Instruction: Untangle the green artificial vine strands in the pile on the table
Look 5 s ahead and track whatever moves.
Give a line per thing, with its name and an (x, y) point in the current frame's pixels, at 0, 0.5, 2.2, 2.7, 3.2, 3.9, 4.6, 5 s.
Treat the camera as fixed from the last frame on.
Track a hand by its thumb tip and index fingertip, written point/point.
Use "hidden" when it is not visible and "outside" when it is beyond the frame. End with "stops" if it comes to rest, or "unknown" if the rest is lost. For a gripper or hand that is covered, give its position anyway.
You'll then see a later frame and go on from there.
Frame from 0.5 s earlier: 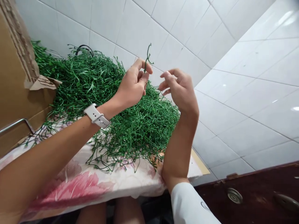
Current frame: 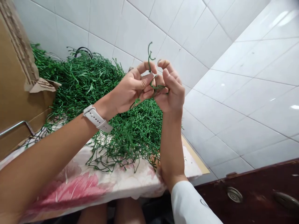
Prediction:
green artificial vine sprig: (149, 81) (147, 85) (135, 64) (156, 79) (158, 87) (152, 92) (153, 87) (153, 85)
left hand: (156, 77)/(154, 75) (160, 72)/(153, 75) (131, 61)/(117, 48) (159, 82)/(147, 89) (160, 85)/(139, 92) (157, 76)/(137, 86) unknown
right hand: (161, 69)/(150, 69) (165, 62)/(155, 77) (153, 74)/(157, 82) (162, 64)/(155, 75) (170, 65)/(168, 74) (177, 57)/(169, 74) (171, 68)/(171, 78) (162, 59)/(159, 70)

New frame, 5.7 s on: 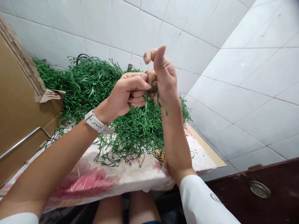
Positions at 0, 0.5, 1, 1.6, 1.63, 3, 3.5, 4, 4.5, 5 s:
green artificial vine sprig: (150, 90) (141, 87) (136, 87) (143, 78) (143, 78) (130, 80) (137, 85) (143, 77) (142, 82) (135, 82)
left hand: (152, 87)/(133, 89) (139, 79)/(120, 82) (137, 73)/(120, 81) (146, 74)/(129, 83) (147, 74)/(128, 83) (135, 62)/(118, 75) (142, 63)/(135, 78) (137, 48)/(133, 68) (141, 60)/(131, 74) (141, 94)/(127, 94)
right hand: (175, 30)/(147, 67) (171, 32)/(148, 64) (154, 66)/(157, 77) (150, 44)/(142, 70) (151, 43)/(143, 70) (149, 65)/(158, 76) (166, 53)/(151, 73) (247, 15)/(176, 71) (205, 34)/(171, 78) (169, 31)/(154, 92)

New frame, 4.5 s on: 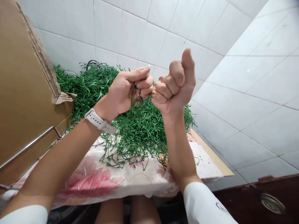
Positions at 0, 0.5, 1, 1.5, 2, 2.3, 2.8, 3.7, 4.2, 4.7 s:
green artificial vine sprig: (149, 88) (145, 89) (140, 78) (146, 75) (151, 71) (149, 71) (144, 66) (134, 86) (146, 94) (134, 81)
left hand: (150, 68)/(141, 81) (149, 99)/(137, 99) (143, 74)/(131, 85) (149, 57)/(140, 73) (144, 54)/(140, 70) (142, 50)/(140, 67) (152, 68)/(149, 55) (135, 28)/(121, 68) (152, 63)/(139, 86) (130, 56)/(128, 71)
right hand: (209, 48)/(177, 85) (178, 49)/(161, 98) (173, 42)/(161, 87) (230, 42)/(189, 66) (181, 54)/(167, 74) (155, 76)/(158, 79) (152, 77)/(156, 82) (154, 82)/(149, 99) (163, 60)/(153, 81) (177, 63)/(178, 79)

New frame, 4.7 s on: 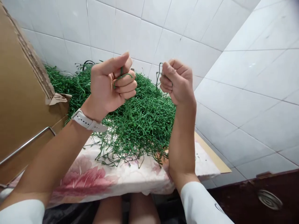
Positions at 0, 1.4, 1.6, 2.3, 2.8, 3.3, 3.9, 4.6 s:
green artificial vine sprig: (123, 80) (120, 82) (126, 90) (113, 85) (111, 80) (116, 76) (122, 80) (123, 71)
left hand: (118, 55)/(115, 70) (122, 54)/(109, 71) (134, 61)/(115, 76) (96, 35)/(91, 58) (96, 36)/(91, 59) (110, 48)/(107, 64) (125, 56)/(115, 71) (111, 46)/(116, 40)
right hand: (163, 61)/(167, 77) (125, 102)/(136, 103) (132, 108)/(139, 109) (144, 83)/(144, 91) (147, 79)/(149, 84) (133, 83)/(140, 92) (128, 95)/(136, 96) (137, 72)/(131, 77)

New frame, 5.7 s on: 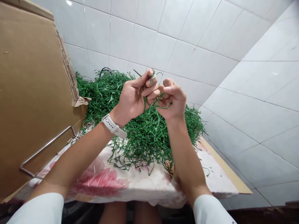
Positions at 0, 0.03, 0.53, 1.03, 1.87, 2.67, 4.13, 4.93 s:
green artificial vine sprig: (149, 90) (149, 90) (139, 83) (135, 84) (147, 88) (132, 80) hidden hidden
left hand: (144, 76)/(152, 70) (144, 76)/(152, 69) (137, 71)/(139, 69) (132, 71)/(136, 69) (151, 72)/(143, 82) (132, 67)/(140, 73) (152, 84)/(153, 91) (118, 112)/(116, 104)
right hand: (161, 86)/(170, 93) (163, 87)/(170, 93) (178, 75)/(182, 90) (148, 91)/(150, 100) (161, 97)/(156, 102) (153, 99)/(159, 100) unknown

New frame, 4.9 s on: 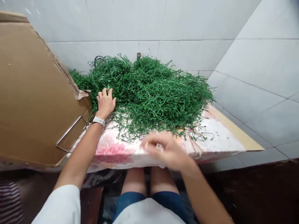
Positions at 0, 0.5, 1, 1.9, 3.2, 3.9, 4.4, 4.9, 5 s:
small green vine strand: hidden (110, 84) (109, 103) (122, 102) (142, 90) hidden hidden hidden hidden
tangled green vine bunch: hidden hidden hidden hidden hidden (110, 91) (110, 98) (112, 97) (114, 97)
left hand: (116, 97)/(114, 90) (109, 86)/(110, 85) (115, 89)/(115, 86) (126, 105)/(127, 99) (124, 106)/(121, 106) (96, 82)/(105, 79) (102, 87)/(104, 83) (99, 87)/(105, 85) (98, 87)/(106, 86)
right hand: (144, 149)/(143, 154) (141, 170)/(136, 172) (142, 170)/(136, 173) (118, 95)/(122, 100) (144, 73)/(135, 85) (125, 81)/(115, 97) (112, 103)/(117, 106) (115, 104)/(120, 108) (120, 96)/(123, 102)

